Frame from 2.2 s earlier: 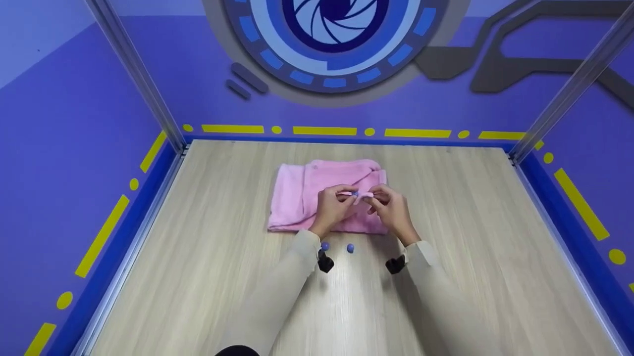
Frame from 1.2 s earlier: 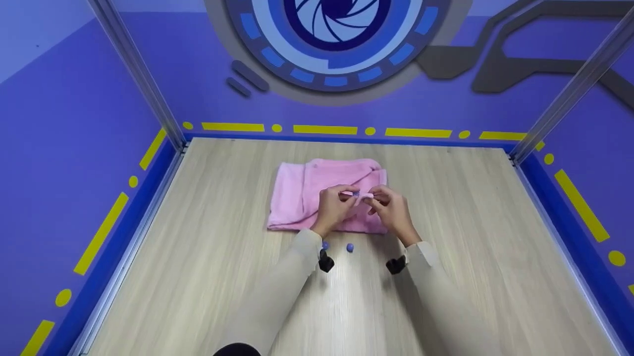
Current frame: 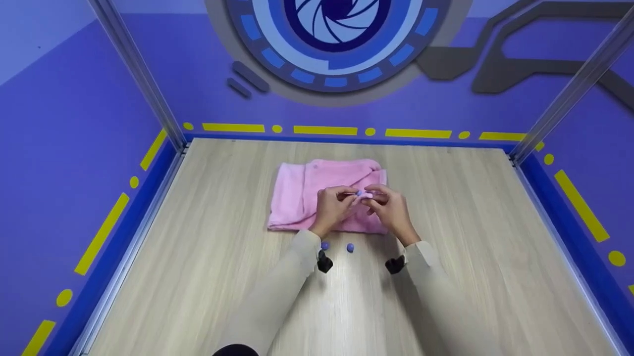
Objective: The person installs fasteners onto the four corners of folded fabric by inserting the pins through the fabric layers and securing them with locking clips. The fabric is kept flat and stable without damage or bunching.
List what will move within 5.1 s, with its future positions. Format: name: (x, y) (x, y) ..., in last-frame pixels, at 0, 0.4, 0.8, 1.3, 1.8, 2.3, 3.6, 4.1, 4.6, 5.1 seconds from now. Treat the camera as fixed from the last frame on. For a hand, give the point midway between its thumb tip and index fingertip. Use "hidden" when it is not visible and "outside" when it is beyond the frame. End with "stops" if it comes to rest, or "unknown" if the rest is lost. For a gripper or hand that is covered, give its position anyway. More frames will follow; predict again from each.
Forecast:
left hand: (361, 196) (361, 196) (360, 200) (360, 200) (341, 176) (326, 165) (314, 177) (311, 177) (307, 186) (303, 192)
right hand: (367, 199) (366, 200) (367, 197) (368, 192) (361, 224) (349, 258) (363, 253) (372, 234) (396, 215) (402, 222)

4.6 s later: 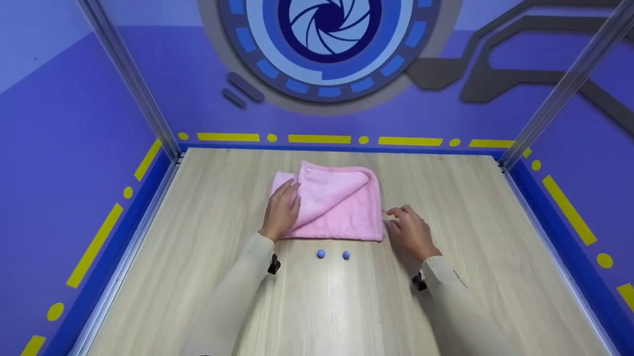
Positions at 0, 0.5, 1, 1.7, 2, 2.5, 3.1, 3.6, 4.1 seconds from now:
thin fastener pin: hidden hidden hidden (398, 219) (400, 220) (403, 222) (399, 223) (389, 219) (375, 207)
left hand: (303, 194) (298, 200) (302, 202) (358, 227) (371, 240) (375, 250) (376, 239) (365, 220) (358, 210)
right hand: (391, 222) (397, 228) (401, 229) (401, 223) (404, 225) (406, 227) (402, 228) (392, 224) (378, 210)

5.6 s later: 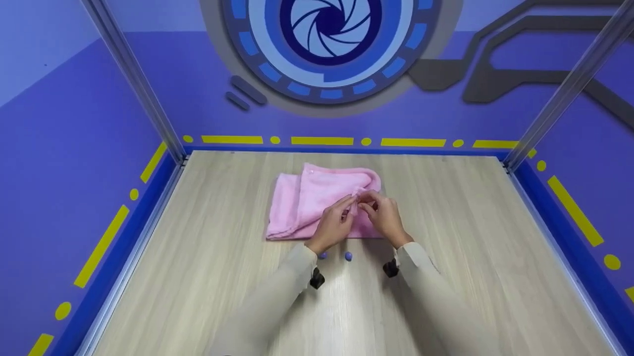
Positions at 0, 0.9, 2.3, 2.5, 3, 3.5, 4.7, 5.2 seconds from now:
purple locking cap: (349, 256) (349, 256) (348, 254) (348, 254) (351, 238) (343, 205) (348, 204) (349, 203)
left hand: (359, 206) (359, 212) (353, 260) (352, 259) (358, 241) (348, 209) (353, 206) (353, 205)

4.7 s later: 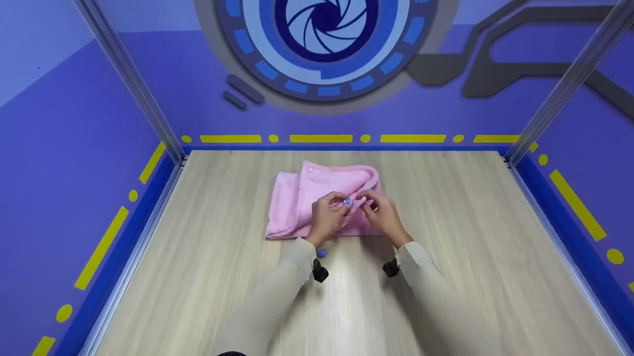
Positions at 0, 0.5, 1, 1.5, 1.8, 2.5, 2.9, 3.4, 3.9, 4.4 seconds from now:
left hand: (352, 204) (352, 203) (352, 202) (354, 204) (353, 203) (357, 213) (351, 201) (328, 182) (315, 179) (308, 185)
right hand: (363, 205) (361, 203) (361, 201) (360, 204) (360, 206) (362, 200) (364, 195) (368, 201) (368, 215) (371, 218)

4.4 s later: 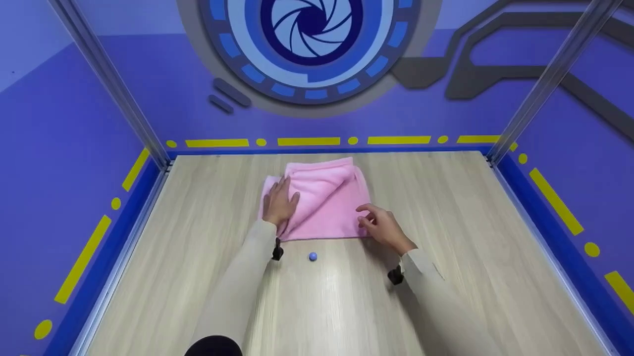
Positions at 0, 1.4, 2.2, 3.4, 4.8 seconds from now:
thin fastener pin: hidden (377, 207) (374, 207) (380, 209) (393, 207)
left hand: (298, 189) (294, 199) (284, 210) (306, 211) (368, 245)
right hand: (361, 219) (383, 212) (378, 212) (386, 212) (396, 212)

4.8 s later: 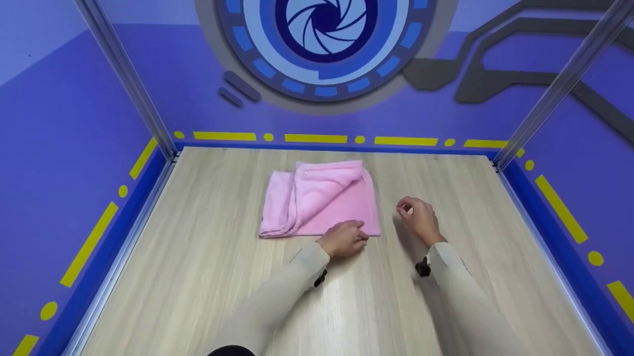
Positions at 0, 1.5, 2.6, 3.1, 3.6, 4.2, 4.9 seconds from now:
thin fastener pin: (397, 207) (368, 203) hidden hidden hidden hidden hidden
left hand: (371, 244) (359, 210) stops
right hand: (400, 212) (373, 208) (362, 203) stops

